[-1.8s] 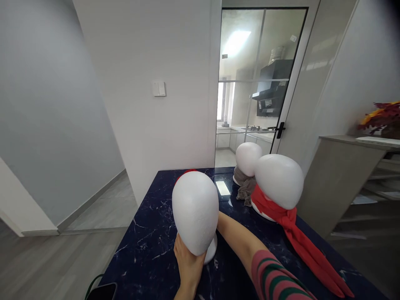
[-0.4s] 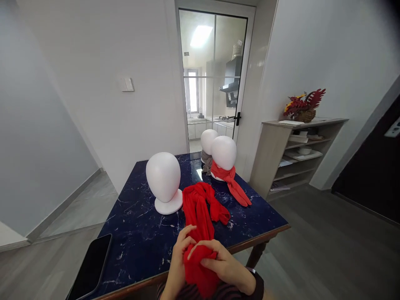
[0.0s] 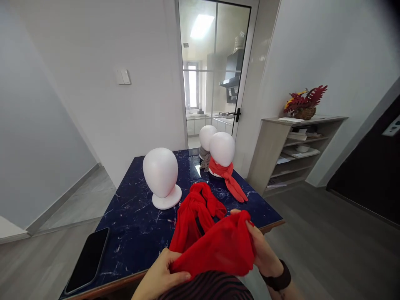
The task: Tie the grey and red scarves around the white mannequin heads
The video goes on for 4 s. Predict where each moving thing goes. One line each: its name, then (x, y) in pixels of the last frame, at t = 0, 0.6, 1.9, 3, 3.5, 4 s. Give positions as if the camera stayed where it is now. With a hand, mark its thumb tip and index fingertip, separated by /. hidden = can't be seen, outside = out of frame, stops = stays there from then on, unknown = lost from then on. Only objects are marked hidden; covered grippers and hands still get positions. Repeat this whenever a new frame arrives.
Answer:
bright red scarf: (206, 238) (209, 173) (216, 158) (202, 176) (191, 177) (170, 213)
left hand: (189, 274)/(181, 278) (144, 258)/(162, 242) (195, 153)/(199, 154) (194, 189)/(196, 185) (136, 206)/(146, 195) (146, 200)/(153, 202)
right hand: (241, 218)/(231, 214) (235, 110)/(229, 105) unknown

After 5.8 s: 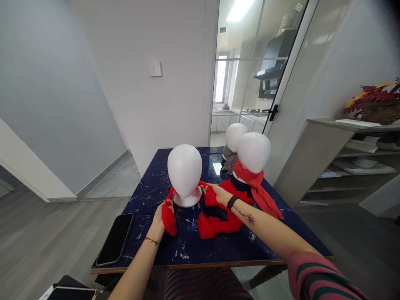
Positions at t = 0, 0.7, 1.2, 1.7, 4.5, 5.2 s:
bright red scarf: (216, 221) (211, 215) (206, 225) (203, 223) (197, 203) (201, 214)
left hand: (170, 200)/(172, 193) (184, 204)/(188, 198) unknown
right hand: (204, 184)/(202, 183) (209, 203)/(203, 204) (190, 222)/(184, 225) (173, 212)/(170, 210) (214, 156)/(211, 157) (211, 224)/(204, 222)

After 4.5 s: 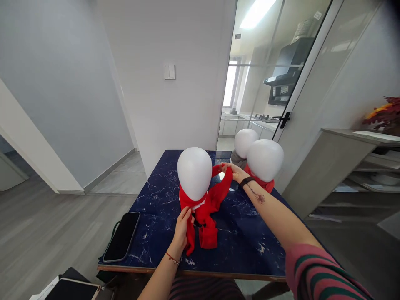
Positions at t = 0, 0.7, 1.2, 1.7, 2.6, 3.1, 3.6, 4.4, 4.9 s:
bright red scarf: (205, 207) (209, 219) (208, 240) (195, 223) (221, 227) (183, 195) (192, 206) (197, 221) (195, 216)
left hand: (193, 209)/(192, 210) (195, 216)/(193, 212) (194, 223)/(194, 213) (184, 232)/(181, 221) (180, 209)/(187, 213) (188, 210)/(188, 209) (188, 222)/(190, 220) (193, 228)/(198, 229) (201, 244)/(200, 245)
right hand: (224, 160)/(221, 161) (221, 231)/(213, 228) (224, 239)/(204, 239) (184, 235)/(174, 236) (286, 246)/(266, 232) (187, 120)/(173, 124) unknown

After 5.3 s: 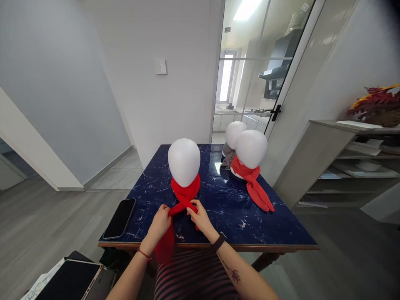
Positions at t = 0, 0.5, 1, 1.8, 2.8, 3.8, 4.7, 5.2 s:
left hand: (168, 217)/(173, 211) (173, 201)/(176, 189) (180, 204)/(186, 195) (179, 198)/(177, 194) (171, 195)/(170, 196) (182, 197)/(177, 196) (173, 193)/(173, 194) (172, 187)/(173, 187)
right hand: (188, 208)/(189, 204) (186, 214)/(182, 211) (186, 213)/(183, 212) (189, 208)/(185, 206) (193, 200)/(191, 199) (186, 204)/(187, 202) (201, 189)/(198, 187) (199, 183)/(194, 183)

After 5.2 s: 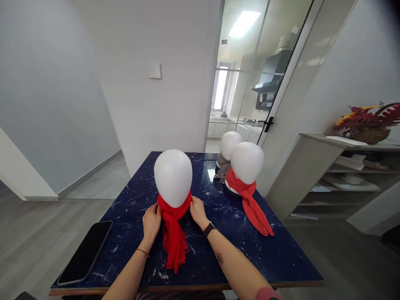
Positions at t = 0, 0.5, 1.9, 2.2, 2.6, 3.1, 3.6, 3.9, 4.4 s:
white mannequin head: (173, 179) (182, 177) (282, 198) (273, 195) (280, 198) stops
bright red scarf: (174, 223) (180, 222) (270, 245) (265, 241) (266, 242) (263, 231) stops
left hand: (159, 206)/(161, 204) (170, 207)/(169, 205) (284, 250)/(261, 222) (275, 239)/(261, 219) (282, 252)/(260, 226) (218, 237)/(218, 230) (173, 218)/(175, 216) (175, 226)/(177, 221) (173, 232)/(177, 227)
right hand: (191, 201)/(186, 199) (200, 202)/(197, 202) (293, 232)/(283, 231) (283, 222)/(278, 221) (288, 230)/(281, 227) (274, 249)/(268, 243) (174, 220)/(172, 218) (177, 227)/(173, 224) (177, 233)/(170, 229)

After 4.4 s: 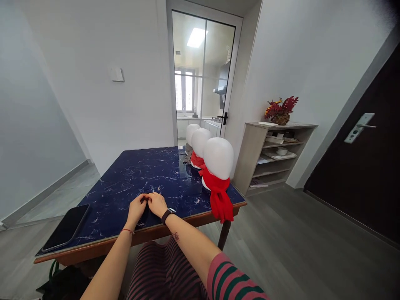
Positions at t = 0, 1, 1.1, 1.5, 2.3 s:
right hand: (150, 199)/(144, 198) (148, 198)/(145, 197) (148, 198)/(145, 198) (148, 198)/(143, 198) (151, 193)/(152, 193)

